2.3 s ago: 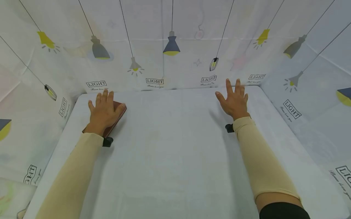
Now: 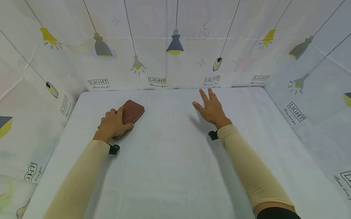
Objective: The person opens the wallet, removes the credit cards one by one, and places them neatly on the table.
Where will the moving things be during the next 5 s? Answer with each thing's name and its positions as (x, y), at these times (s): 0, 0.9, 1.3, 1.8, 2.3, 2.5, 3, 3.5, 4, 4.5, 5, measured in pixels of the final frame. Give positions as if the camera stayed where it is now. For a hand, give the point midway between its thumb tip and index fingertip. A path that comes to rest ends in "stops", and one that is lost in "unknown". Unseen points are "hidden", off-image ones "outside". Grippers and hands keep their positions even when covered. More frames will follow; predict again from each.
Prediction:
brown leather zip wallet: (124, 119) (143, 121) (154, 124) (166, 130) (173, 136) (174, 136) (177, 137) (177, 136) (178, 135) (179, 133) (179, 128)
left hand: (133, 115) (152, 119) (162, 122) (173, 128) (180, 134) (181, 134) (184, 135) (185, 136) (184, 134) (183, 132) (179, 126)

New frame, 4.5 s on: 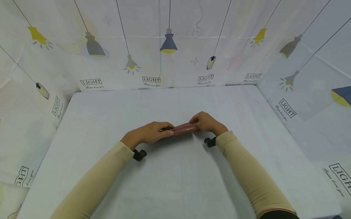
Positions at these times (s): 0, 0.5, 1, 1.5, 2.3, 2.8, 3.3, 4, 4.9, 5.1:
left hand: (179, 130) (174, 125) (172, 128) (166, 125) (166, 127) stops

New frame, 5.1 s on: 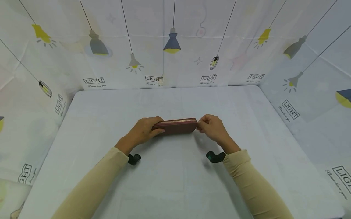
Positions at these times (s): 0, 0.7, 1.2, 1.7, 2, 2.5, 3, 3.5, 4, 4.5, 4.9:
right hand: (202, 123) (199, 120) (196, 119) (192, 120) (188, 120) (183, 121) (178, 121) (175, 121) (173, 121) (167, 122) (163, 123)

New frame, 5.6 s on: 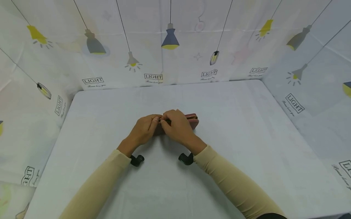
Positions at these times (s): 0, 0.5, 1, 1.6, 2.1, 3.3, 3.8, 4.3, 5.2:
left hand: (165, 117) (160, 116) (156, 117) (151, 122) (149, 126) (152, 128) (150, 120) (162, 119) (161, 119)

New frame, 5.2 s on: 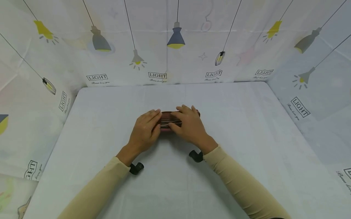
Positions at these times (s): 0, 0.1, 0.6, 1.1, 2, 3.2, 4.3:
red and white card: hidden hidden hidden (180, 119) (183, 116) (212, 98) (218, 110)
right hand: (175, 118) (176, 118) (182, 117) (188, 117) (190, 111) (221, 90) (227, 103)

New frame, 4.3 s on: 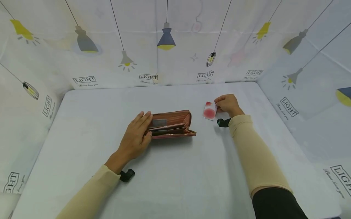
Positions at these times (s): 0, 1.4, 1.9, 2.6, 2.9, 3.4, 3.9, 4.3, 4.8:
silver-gray card: (159, 123) (159, 123) (159, 123) (165, 116) (187, 100) (221, 100) (224, 111) stops
right hand: (219, 103) (184, 94) (170, 119) (175, 108) (198, 93) (232, 93) (234, 104) (232, 105) (232, 105)

